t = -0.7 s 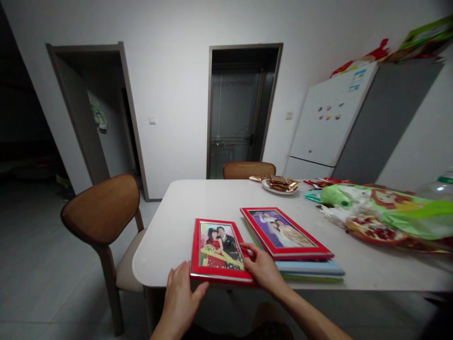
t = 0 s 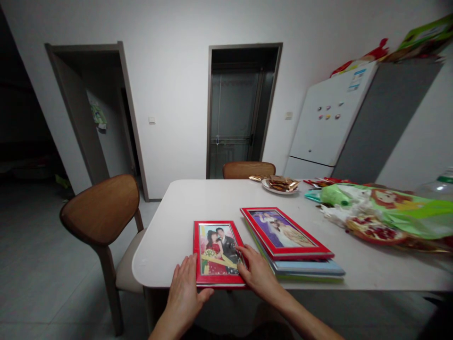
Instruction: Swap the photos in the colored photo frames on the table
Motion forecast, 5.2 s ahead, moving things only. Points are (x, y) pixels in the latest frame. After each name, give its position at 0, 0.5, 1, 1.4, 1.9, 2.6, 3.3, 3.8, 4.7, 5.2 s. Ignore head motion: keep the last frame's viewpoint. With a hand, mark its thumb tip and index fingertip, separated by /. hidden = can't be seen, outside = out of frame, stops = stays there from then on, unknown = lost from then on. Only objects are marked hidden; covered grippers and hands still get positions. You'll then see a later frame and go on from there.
small red photo frame: (219, 251) (220, 248) (201, 245) (203, 244) (214, 249) stops
brown frame backing board: hidden hidden hidden (203, 243) (214, 248) stops
photo of couple in red dress and dark suit: (219, 249) (220, 246) (202, 240) hidden hidden hidden hidden hidden hidden hidden
left hand: (204, 289)/(196, 257) (205, 282)/(195, 254) (211, 261)/(187, 229) (198, 276)/(187, 248) (202, 286)/(194, 260) (198, 288)/(203, 275) stops
right hand: (241, 263)/(236, 248) (249, 242)/(246, 231) (206, 242)/(199, 223) (224, 263)/(221, 248) (235, 277)/(233, 259) (229, 245)/(229, 251) (229, 244)/(227, 243) (223, 267)/(215, 270) (209, 241)/(208, 242) (204, 244)/(203, 244)

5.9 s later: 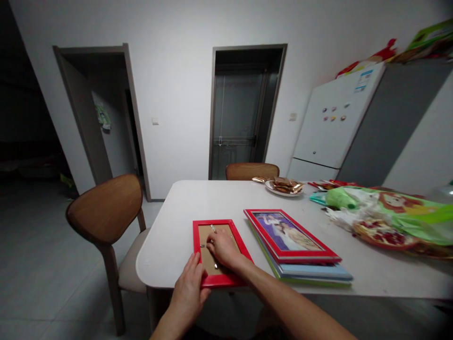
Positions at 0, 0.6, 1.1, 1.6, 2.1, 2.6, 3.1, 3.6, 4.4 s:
left hand: (201, 290)/(207, 279) (202, 292)/(208, 280) (210, 290)/(208, 281) stops
right hand: (208, 243)/(208, 243) (214, 245)/(213, 244) (216, 245)/(214, 244) (215, 244)/(215, 244) (215, 246)/(216, 247) (216, 247)/(215, 247) (225, 259)/(224, 253) (218, 238)/(219, 238) (206, 249)/(206, 241)

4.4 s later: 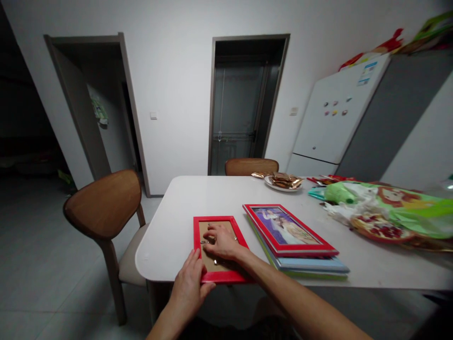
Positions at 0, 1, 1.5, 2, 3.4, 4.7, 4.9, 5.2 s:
small red photo frame: (219, 247) (227, 248) (246, 247) (229, 243) (226, 251) (234, 252) stops
brown frame backing board: (218, 246) (227, 234) (200, 237) (179, 239) (174, 243) stops
photo of couple in red dress and dark suit: hidden hidden (231, 241) (231, 241) (195, 249) (224, 237) (235, 245) (228, 245)
left hand: (209, 284)/(208, 275) (212, 274)/(207, 255) unknown
right hand: (205, 244)/(204, 236) (228, 244)/(228, 234) (233, 236)/(235, 225) (248, 245)/(250, 231) (250, 254)/(244, 244) (238, 234)/(232, 222) (246, 234)/(236, 224) (238, 232)/(230, 227)

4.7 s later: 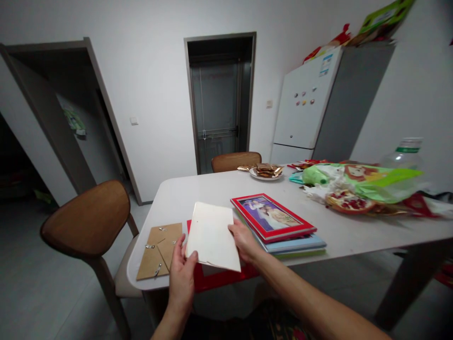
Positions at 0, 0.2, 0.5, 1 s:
photo of couple in red dress and dark suit: (213, 236) (225, 242) (219, 243) (217, 245)
left hand: (195, 250)/(185, 235) (203, 265)/(197, 246) (206, 275)/(206, 252) (205, 276)/(208, 256)

